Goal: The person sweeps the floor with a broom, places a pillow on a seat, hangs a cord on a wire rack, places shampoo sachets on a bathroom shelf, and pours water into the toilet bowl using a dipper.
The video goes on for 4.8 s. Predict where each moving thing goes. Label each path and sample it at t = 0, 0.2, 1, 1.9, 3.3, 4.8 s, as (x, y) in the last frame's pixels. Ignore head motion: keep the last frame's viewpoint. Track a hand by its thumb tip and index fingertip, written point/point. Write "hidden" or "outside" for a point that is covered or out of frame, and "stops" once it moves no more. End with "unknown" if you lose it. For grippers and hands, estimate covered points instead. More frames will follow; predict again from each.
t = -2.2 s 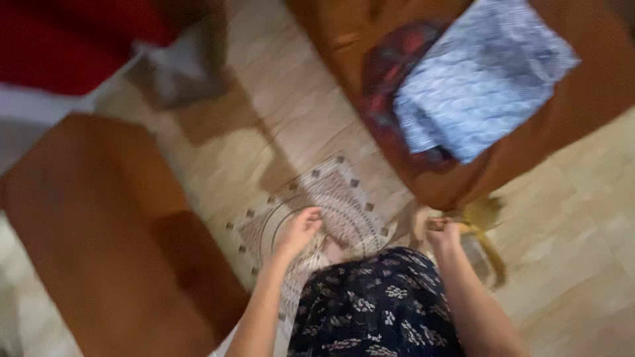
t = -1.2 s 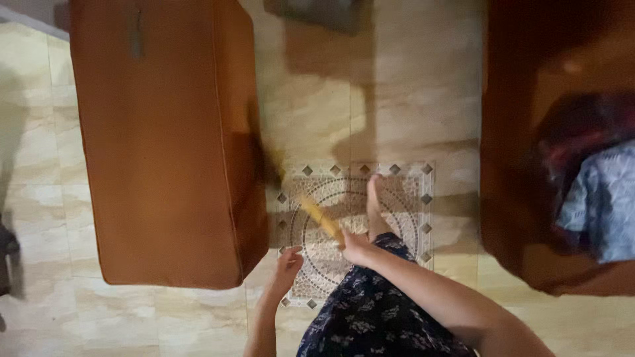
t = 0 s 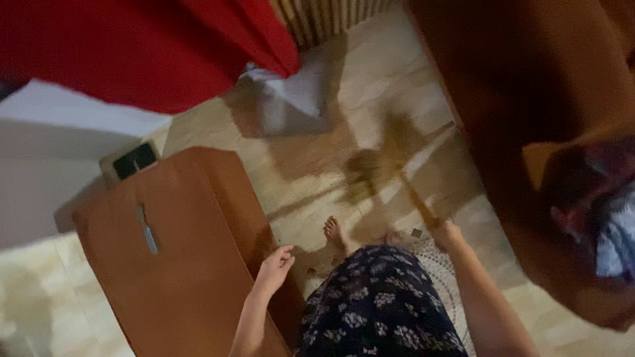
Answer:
yellow-handled grass broom: (405, 177) (398, 160) (471, 196) (496, 291) outside outside
left hand: (294, 258)/(293, 249) (297, 228)/(297, 220) (297, 179)/(300, 171) (364, 196)/(372, 190) outside outside
right hand: (426, 220)/(433, 209) (406, 206)/(410, 197) (446, 221)/(440, 229) (454, 311)/(450, 312) outside outside

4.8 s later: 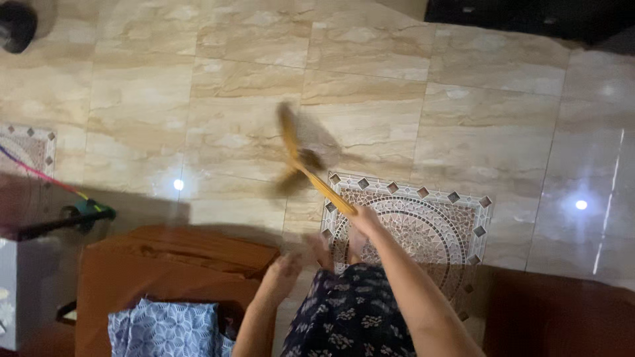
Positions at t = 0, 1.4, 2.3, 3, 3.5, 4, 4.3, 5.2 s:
yellow-handled grass broom: (306, 172) (513, 52) outside outside (211, 92) (187, 162) (154, 94) outside
left hand: (296, 267)/(299, 254) (289, 74)/(292, 67) (286, 87)/(283, 86) (241, 125)/(238, 121) (222, 197)/(219, 193) (201, 183)/(200, 181) (171, 145)/(171, 147) (76, 14)/(78, 10)
right hand: (349, 215)/(351, 215) (489, 106)/(491, 115) outside outside (249, 94)/(257, 99) (228, 138)/(230, 146) (175, 73)/(177, 68) outside

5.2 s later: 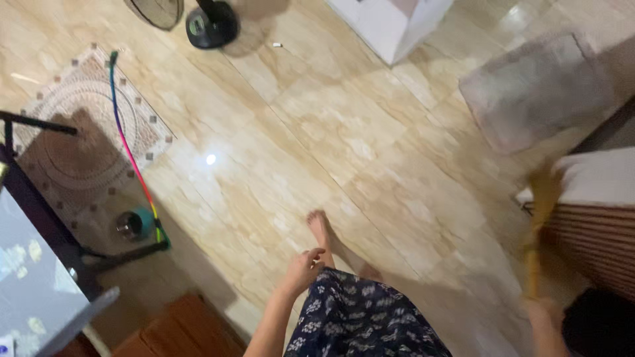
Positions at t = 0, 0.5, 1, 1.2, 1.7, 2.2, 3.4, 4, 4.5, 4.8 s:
yellow-handled grass broom: (538, 226) (328, 114) (505, 202) (412, 167) (290, 109) (291, 240) (290, 259) (260, 217) (229, 317) (205, 328)
left hand: (320, 261)/(321, 247) (245, 222)/(246, 212) (271, 187)/(272, 179) (269, 197)/(268, 189) (282, 210)/(277, 206) (274, 241)/(267, 238) outside outside outside outside
right hand: (504, 279)/(506, 290) (351, 142)/(354, 150) (468, 211)/(484, 227) (415, 161)/(426, 171) (326, 127)/(328, 121) (297, 190)/(295, 186) (276, 266)/(278, 257) (212, 324)/(210, 322) outside outside

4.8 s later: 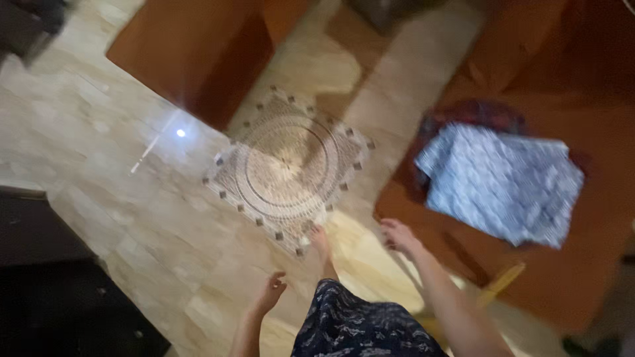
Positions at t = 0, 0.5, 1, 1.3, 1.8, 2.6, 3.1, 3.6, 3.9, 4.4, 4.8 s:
light gray square pillow: (382, 12) (382, 12) (382, 12) (382, 12) (382, 12) (381, 17) outside outside outside outside outside
left hand: (289, 277)/(286, 265) (251, 159)/(251, 151) (287, 66)/(286, 66) (299, 18)/(301, 19) outside outside outside outside outside (232, 12)/(224, 18) (176, 33)/(171, 40)
right hand: (385, 227)/(384, 219) (366, 166)/(369, 166) (386, 74)/(389, 78) (380, 13)/(381, 16) outside outside outside outside outside outside outside

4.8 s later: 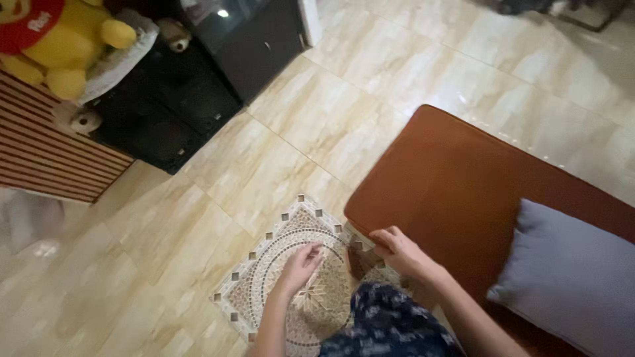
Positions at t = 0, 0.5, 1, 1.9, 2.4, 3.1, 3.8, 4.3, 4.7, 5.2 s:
brown rectangular ottoman: (496, 223) (496, 223) (496, 223) (496, 223) (496, 223) (496, 223) (489, 265) (484, 276) (467, 276) (454, 348)
left hand: (319, 254)/(320, 242) (269, 146)/(272, 139) (328, 57)/(335, 55) outside (628, 39)/outside outside outside outside outside outside
right hand: (376, 247)/(371, 231) (309, 127)/(306, 117) (364, 89)/(369, 86) (539, 15)/(545, 21) (565, 93)/(566, 105) outside (626, 176)/(613, 184) (633, 228)/(620, 241) outside outside

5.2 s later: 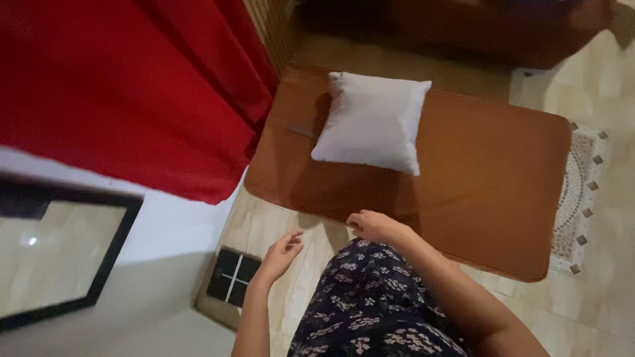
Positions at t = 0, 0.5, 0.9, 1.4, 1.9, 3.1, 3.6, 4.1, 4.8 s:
brown rectangular ottoman: (407, 171) (405, 159) (408, 114) (407, 99) (411, 87) (413, 56) (403, 43) (407, 48) (407, 48)
left hand: (300, 245)/(299, 232) (308, 177)/(307, 167) (289, 150)/(289, 143) (332, 104)/(333, 97) (327, 67)/(327, 62) (287, 46)/(292, 42) (258, 22)/(264, 18) (266, 36)/(272, 33) (378, 58)/(386, 58)
right hand: (355, 232)/(350, 221) (359, 156)/(354, 149) (346, 138)/(340, 130) (385, 98)/(381, 94) (401, 69)/(399, 65) (343, 69)/(345, 68) (287, 33)/(284, 32) (301, 42)/(301, 42) (393, 125)/(396, 119)

